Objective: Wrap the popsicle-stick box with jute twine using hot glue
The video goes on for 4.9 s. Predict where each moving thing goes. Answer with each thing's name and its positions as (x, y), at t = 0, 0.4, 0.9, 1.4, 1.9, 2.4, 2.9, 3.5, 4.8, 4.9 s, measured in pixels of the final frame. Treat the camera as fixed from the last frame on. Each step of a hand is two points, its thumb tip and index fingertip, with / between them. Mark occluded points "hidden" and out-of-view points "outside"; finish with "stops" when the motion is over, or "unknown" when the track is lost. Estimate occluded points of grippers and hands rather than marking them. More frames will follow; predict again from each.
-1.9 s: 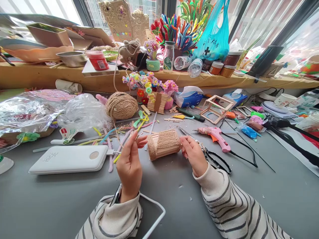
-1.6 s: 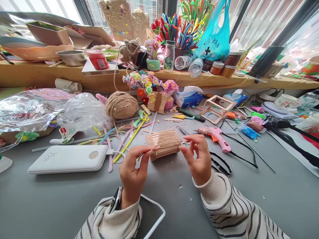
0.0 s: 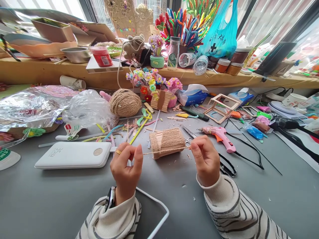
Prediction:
jute twine strand: (164, 151) (162, 152) (155, 182) (165, 189) (169, 187) (184, 163) (167, 149) (171, 147) stops
left hand: (138, 148)/(137, 162) (130, 147)/(134, 157) (135, 121)/(136, 109) (135, 117)/(135, 104) (143, 127)/(146, 121) (177, 167)/(173, 172) (152, 146)/(141, 158) (161, 144)/(155, 132) stops
right hand: (193, 145)/(191, 152) (191, 146)/(189, 153) (179, 175)/(184, 185) (189, 185)/(190, 191) (193, 181)/(192, 187) (202, 141)/(198, 150) (182, 144)/(185, 152) (182, 144)/(183, 151) (184, 138)/(184, 149) (183, 139)/(183, 149)

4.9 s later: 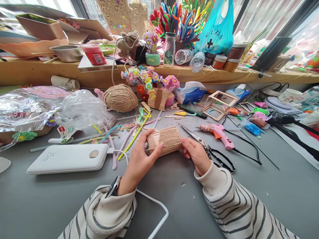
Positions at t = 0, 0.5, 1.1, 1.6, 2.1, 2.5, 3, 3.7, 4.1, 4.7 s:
left hand: (162, 145)/(154, 132) (162, 145)/(154, 130) (161, 143)/(154, 132) (158, 144)/(154, 130) (170, 147)/(167, 129) (168, 146)/(164, 131) (167, 145)/(164, 132) (163, 146)/(164, 133) (163, 146)/(159, 128) (162, 146)/(160, 130)
right hand: (181, 138)/(181, 148) (179, 139)/(180, 148) (180, 140)/(182, 151) (180, 140)/(181, 150) (179, 140)/(181, 151) (181, 140)/(181, 151) (176, 142)/(181, 150) stops

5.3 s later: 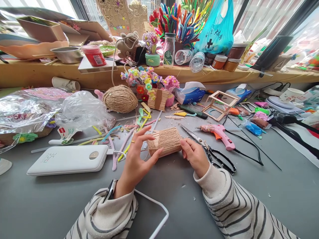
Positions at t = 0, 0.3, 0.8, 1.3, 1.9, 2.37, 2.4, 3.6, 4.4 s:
pink hot glue gun: (219, 133) (219, 133) (219, 133) (218, 131) (222, 125) (196, 132) stops
jute twine strand: (170, 147) (144, 150) (142, 152) (141, 138) hidden hidden hidden hidden hidden
left hand: (159, 149)/(155, 141) (157, 150)/(155, 149) (154, 148)/(152, 151) (134, 137)/(136, 132) (162, 155)/(150, 132) (165, 153)/(151, 134) stops
right hand: (180, 140)/(181, 151) (192, 134)/(187, 140) (211, 126)/(211, 130) (214, 132)/(224, 131) (216, 132)/(224, 129) (192, 140)/(200, 134) (191, 140)/(200, 134) (193, 140)/(199, 135) (195, 139)/(201, 135)

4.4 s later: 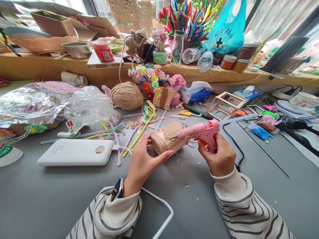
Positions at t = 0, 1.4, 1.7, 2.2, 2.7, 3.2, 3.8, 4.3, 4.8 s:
pink hot glue gun: (205, 132) (209, 132) (209, 132) (210, 132) (212, 132) (213, 131) (215, 131) (217, 130) (219, 130)
right hand: (201, 139)/(207, 136) (206, 138)/(210, 136) (207, 138)/(212, 136) (208, 138)/(212, 136) (208, 138)/(213, 137) (209, 137)/(215, 137) (212, 137)/(217, 137) (214, 136)/(219, 136) (216, 136)/(221, 136)

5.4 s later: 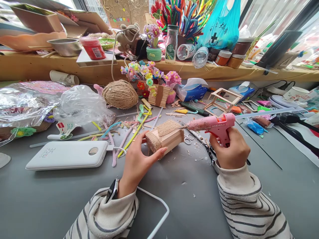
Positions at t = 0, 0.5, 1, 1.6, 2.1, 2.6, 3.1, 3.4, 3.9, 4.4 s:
right hand: (214, 132)/(219, 131) (215, 132)/(218, 129) (215, 133)/(218, 131) (216, 133)/(220, 132) (211, 134)/(215, 136) (211, 134)/(215, 136) (212, 133)/(216, 134) (214, 133)/(217, 133) (213, 134)/(215, 135) (205, 134)/(215, 135)

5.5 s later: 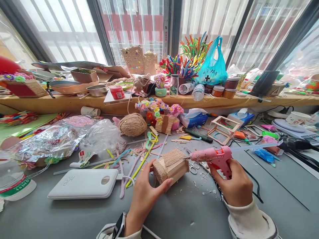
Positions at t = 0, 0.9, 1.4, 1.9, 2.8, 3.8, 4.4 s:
twine-wrapped popsicle-stick box: (170, 167) (171, 168) (175, 175) (170, 170) stops
pink hot glue gun: (216, 157) (221, 161) (234, 153) (228, 152) (231, 162) stops
jute twine strand: hidden hidden hidden hidden hidden (169, 195) (176, 182)
left hand: (168, 177)/(156, 160) (169, 177)/(156, 160) (170, 187)/(160, 163) (164, 183)/(155, 157) (162, 182)/(153, 157) (163, 198)/(156, 225) (169, 184)/(170, 186)
right hand: (211, 162)/(221, 162) (214, 163)/(225, 162) (224, 156)/(231, 162) (223, 156)/(229, 160) (204, 148)/(204, 147) (180, 205)/(175, 195) (186, 181)/(182, 182)

